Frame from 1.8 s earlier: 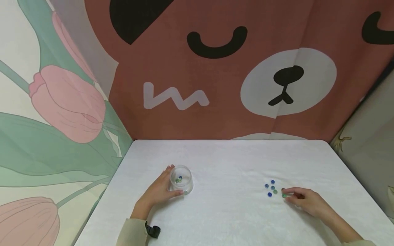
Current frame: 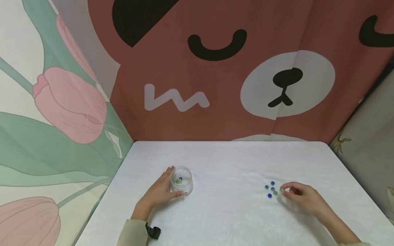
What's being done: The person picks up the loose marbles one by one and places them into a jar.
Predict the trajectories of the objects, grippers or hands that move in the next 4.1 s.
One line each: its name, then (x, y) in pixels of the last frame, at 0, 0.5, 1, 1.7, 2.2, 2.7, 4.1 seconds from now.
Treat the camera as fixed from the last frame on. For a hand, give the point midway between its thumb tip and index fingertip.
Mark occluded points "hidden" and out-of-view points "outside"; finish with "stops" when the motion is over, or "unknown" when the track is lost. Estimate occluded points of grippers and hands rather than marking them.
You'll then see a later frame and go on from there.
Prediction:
pale green glass marble: (281, 190) (274, 188) (264, 184) (253, 179) (245, 178) (237, 178) (212, 176)
right hand: (283, 191) (275, 188) (266, 184) (255, 180) (247, 179) (239, 178) (212, 177)

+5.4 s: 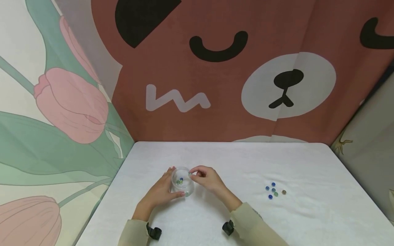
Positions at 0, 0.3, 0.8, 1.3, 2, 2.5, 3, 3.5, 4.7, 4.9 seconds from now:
pale green glass marble: (191, 174) (187, 174) (184, 174) hidden hidden hidden hidden hidden (185, 182) (185, 182)
right hand: (191, 175) (188, 175) (185, 175) (185, 173) (185, 173) (190, 171) (196, 170) (205, 170) (231, 174) (236, 177)

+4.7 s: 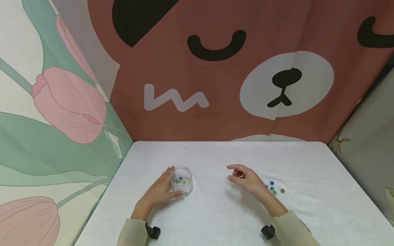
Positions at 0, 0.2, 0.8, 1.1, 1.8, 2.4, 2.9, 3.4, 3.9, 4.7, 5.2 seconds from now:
amber glass marble: (283, 191) (283, 191) (283, 191) (283, 191) (283, 191) (283, 191) (283, 191) (284, 189) (284, 189) (276, 184) (267, 183)
right hand: (230, 173) (235, 176) (254, 183) (268, 185) (281, 188) (285, 189) (284, 190) (285, 190) (285, 191) (276, 186) (269, 184)

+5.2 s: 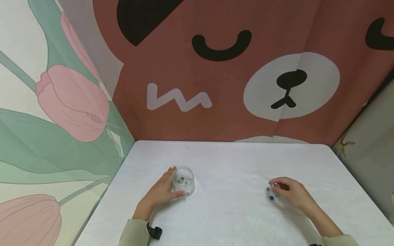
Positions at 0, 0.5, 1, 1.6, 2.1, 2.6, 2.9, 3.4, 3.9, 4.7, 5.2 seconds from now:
amber glass marble: (271, 185) (262, 183) (256, 182) (248, 181) (240, 180) (231, 179) (227, 178) (219, 176) (211, 176) (196, 176) (186, 177)
right hand: (271, 186) (263, 184) (257, 183) (248, 182) (241, 182) (232, 181) (228, 180) (219, 178) (211, 177) (195, 177) (186, 179)

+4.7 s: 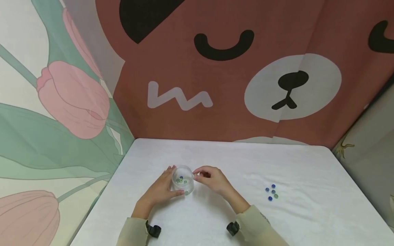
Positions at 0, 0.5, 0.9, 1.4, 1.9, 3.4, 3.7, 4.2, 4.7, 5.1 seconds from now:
amber glass marble: (195, 175) (186, 176) (183, 174) (184, 173) (183, 173) hidden hidden hidden hidden hidden
right hand: (195, 176) (186, 178) (183, 176) (183, 174) (183, 173) (192, 171) (197, 171) (203, 170) (208, 171) (215, 172)

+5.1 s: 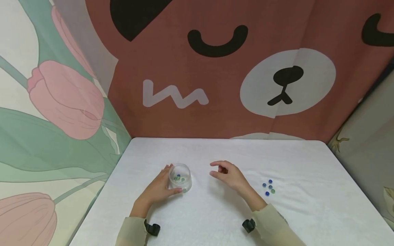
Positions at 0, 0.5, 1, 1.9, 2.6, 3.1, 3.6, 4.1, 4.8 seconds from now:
right hand: (212, 170) (224, 171) (239, 174) (264, 183) (269, 193) stops

